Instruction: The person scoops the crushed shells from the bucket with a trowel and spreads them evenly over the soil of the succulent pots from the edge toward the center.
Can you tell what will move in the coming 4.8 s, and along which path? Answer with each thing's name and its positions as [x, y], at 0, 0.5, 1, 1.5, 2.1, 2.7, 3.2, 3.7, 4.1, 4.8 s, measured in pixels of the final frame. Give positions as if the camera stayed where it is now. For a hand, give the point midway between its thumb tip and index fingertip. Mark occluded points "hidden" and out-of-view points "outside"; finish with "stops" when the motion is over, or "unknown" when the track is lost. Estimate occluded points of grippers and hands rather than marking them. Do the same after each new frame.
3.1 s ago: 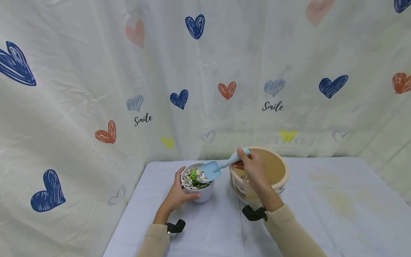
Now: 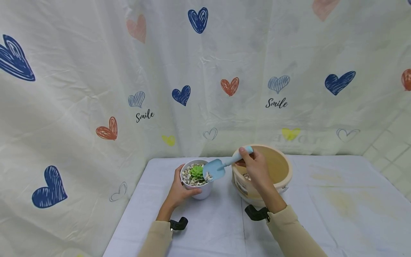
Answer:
right hand: [245, 150] [246, 149] [242, 151] [240, 152] [242, 151] [241, 152] [242, 151] [241, 152] [238, 155] [241, 152]

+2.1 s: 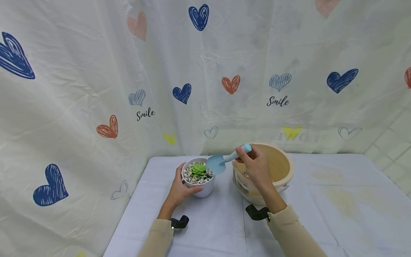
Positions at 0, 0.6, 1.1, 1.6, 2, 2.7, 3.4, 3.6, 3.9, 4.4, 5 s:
light blue trowel: [225, 160] [225, 160] [225, 160] [223, 159] [220, 160] [221, 158] [244, 146] [260, 147] [272, 153] [267, 161] [267, 161]
left hand: [199, 174] [198, 175] [199, 174] [200, 174] [200, 174] [199, 174] [193, 168] [193, 161] [217, 167] [242, 164] [244, 163]
right hand: [243, 150] [242, 150] [243, 150] [243, 150] [239, 153] [242, 151] [272, 141] [289, 141] [296, 143] [275, 150] [272, 152]

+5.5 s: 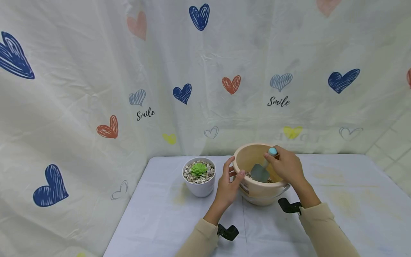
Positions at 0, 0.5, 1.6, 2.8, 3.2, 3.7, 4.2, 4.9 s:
light blue trowel: [265, 166] [262, 169] [263, 171] [263, 165] [264, 160] [265, 158] stops
right hand: [273, 155] [274, 158] [276, 153] [284, 147] [288, 145] [291, 145] [294, 144] [296, 144]

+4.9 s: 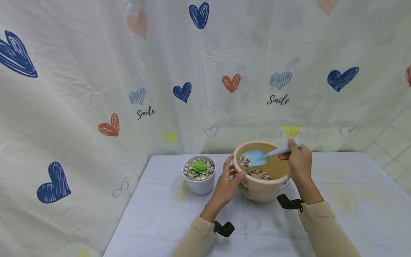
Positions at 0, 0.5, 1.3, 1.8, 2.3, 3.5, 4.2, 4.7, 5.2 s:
light blue trowel: [267, 155] [267, 153] [248, 150] [234, 155] [233, 155] stops
left hand: [244, 162] [234, 167] [193, 160] [191, 162] [188, 163] [201, 173] [197, 174] [196, 174] [199, 173]
right hand: [295, 142] [296, 141] [276, 139] [260, 142] [256, 142] [252, 143] stops

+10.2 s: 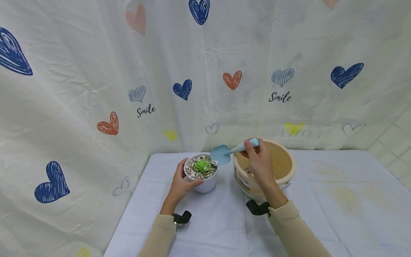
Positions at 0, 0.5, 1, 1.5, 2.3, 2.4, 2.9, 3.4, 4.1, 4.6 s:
right hand: [251, 142] [250, 142] [249, 142] [249, 142] [244, 143] [244, 143] [243, 143] [246, 142] [253, 139] [260, 137]

